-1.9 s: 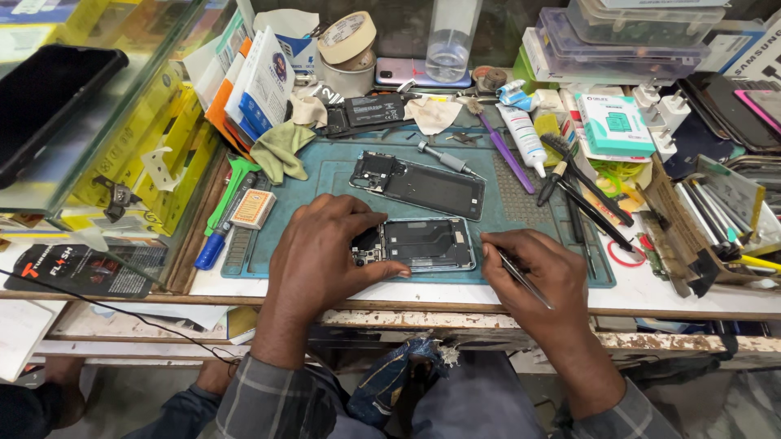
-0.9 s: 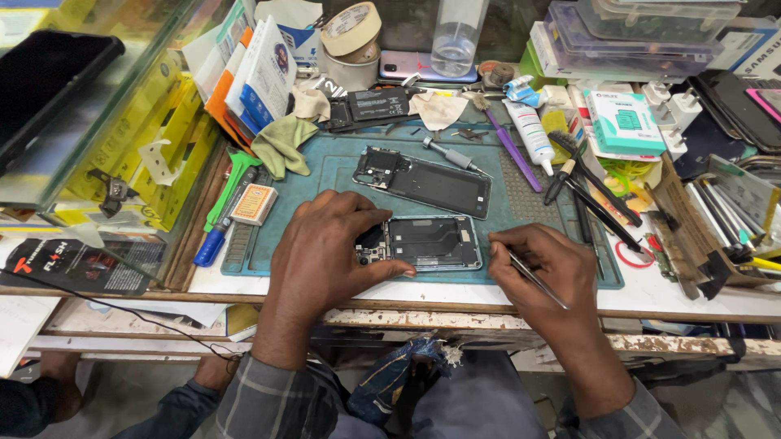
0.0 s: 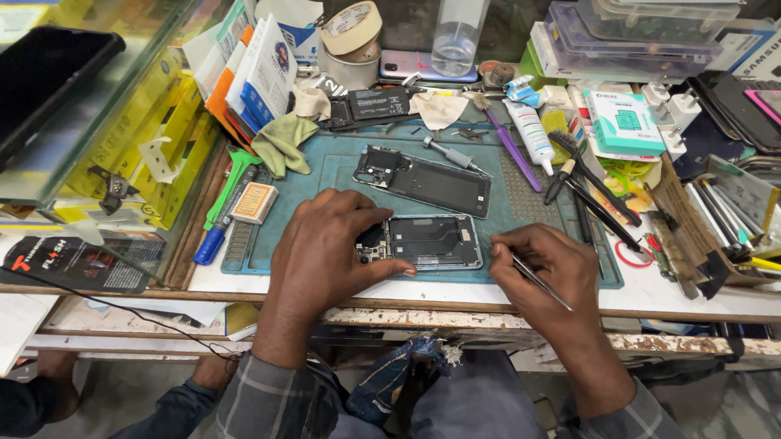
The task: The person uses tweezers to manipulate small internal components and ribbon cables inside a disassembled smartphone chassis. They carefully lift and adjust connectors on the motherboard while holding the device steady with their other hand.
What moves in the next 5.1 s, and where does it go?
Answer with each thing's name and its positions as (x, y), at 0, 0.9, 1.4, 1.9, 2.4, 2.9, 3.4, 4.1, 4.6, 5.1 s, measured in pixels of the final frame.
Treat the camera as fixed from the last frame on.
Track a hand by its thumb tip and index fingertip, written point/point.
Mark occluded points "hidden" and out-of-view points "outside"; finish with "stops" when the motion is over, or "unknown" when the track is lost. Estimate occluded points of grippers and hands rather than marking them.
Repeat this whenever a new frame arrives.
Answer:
metal tweezers: (530, 272) (537, 265) (541, 268) (533, 268) (523, 260) (543, 249) (564, 242) (544, 216) stops
left hand: (411, 274)/(387, 214) (409, 276)/(385, 217) (409, 277)/(386, 215) (412, 276)/(384, 211) (409, 279)/(387, 205) (407, 286)/(392, 213) (410, 281)/(397, 207) (413, 282)/(401, 205) (415, 277)/(403, 199) (416, 279)/(402, 198)
right hand: (494, 250)/(498, 240) (499, 241)/(505, 226) (512, 229)/(497, 225) (499, 242)/(498, 233) (494, 249)/(497, 228) (512, 240)/(512, 216) (531, 232)/(526, 215) (508, 213)/(504, 205) stops

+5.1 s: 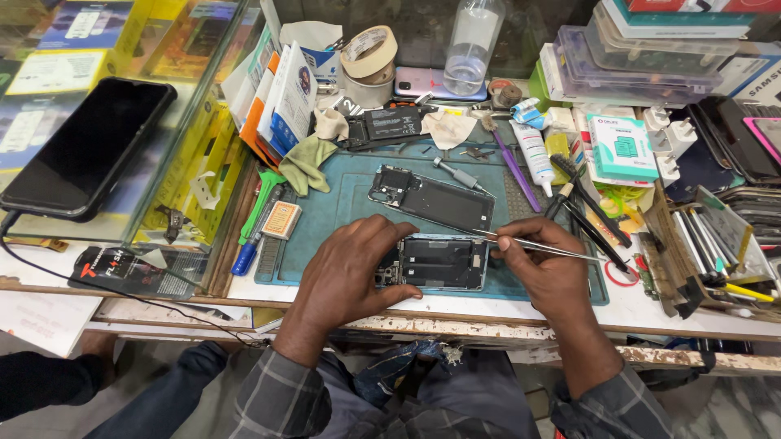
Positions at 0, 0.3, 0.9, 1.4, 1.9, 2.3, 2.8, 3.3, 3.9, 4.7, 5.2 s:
metal tweezers: (539, 246) (533, 245) (540, 245) (527, 246) (542, 245) (534, 243) (539, 245) (543, 246) (549, 245) (552, 246) (576, 239)
right hand: (502, 241)/(503, 233) (499, 243)/(498, 233) (506, 241)/(506, 233) (488, 245)/(487, 234) (505, 241)/(505, 233) (498, 242)/(500, 234) (503, 244)/(503, 235) (502, 242)/(505, 234) (509, 239)/(508, 233) (541, 231)/(509, 218) (533, 231)/(527, 214)

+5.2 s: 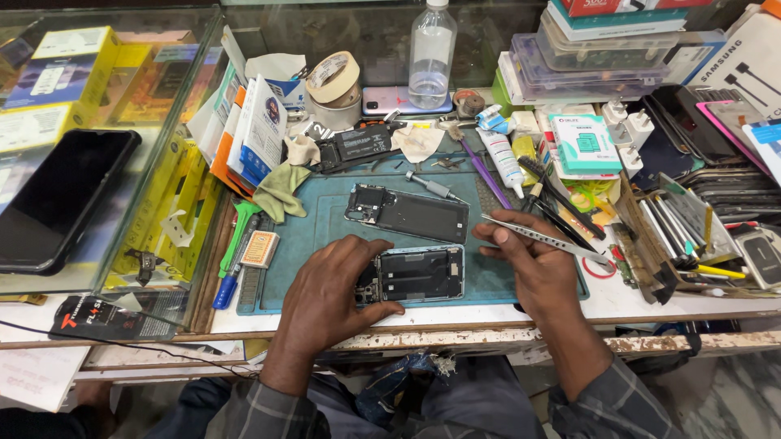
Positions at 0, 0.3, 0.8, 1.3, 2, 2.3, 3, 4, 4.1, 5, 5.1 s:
metal tweezers: (545, 239) (548, 234) (552, 231) (526, 246) (527, 255) (524, 258) stops
right hand: (503, 236)/(497, 219) (510, 228)/(497, 220) (544, 220)/(501, 228) (481, 244)/(483, 231) (480, 251)/(483, 242) (477, 250)/(480, 243) stops

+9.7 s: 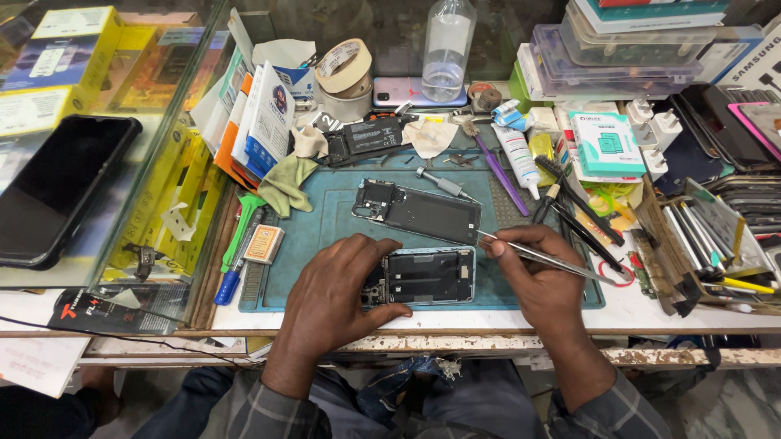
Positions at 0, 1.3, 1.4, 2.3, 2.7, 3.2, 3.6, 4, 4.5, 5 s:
metal tweezers: (545, 257) (529, 256) (528, 255) (476, 243) (475, 242) (475, 244) (469, 246) stops
open smartphone chassis with motherboard: (417, 277) (413, 281) (415, 281) (405, 283) stops
right hand: (498, 247)/(502, 238) (497, 246)/(493, 237) (489, 246)/(486, 240) (434, 252)/(435, 242) (435, 248)/(436, 242) (430, 252)/(431, 245) (428, 253)/(430, 246) (425, 252)/(428, 246) (418, 255)/(418, 246) (425, 253)/(424, 236)

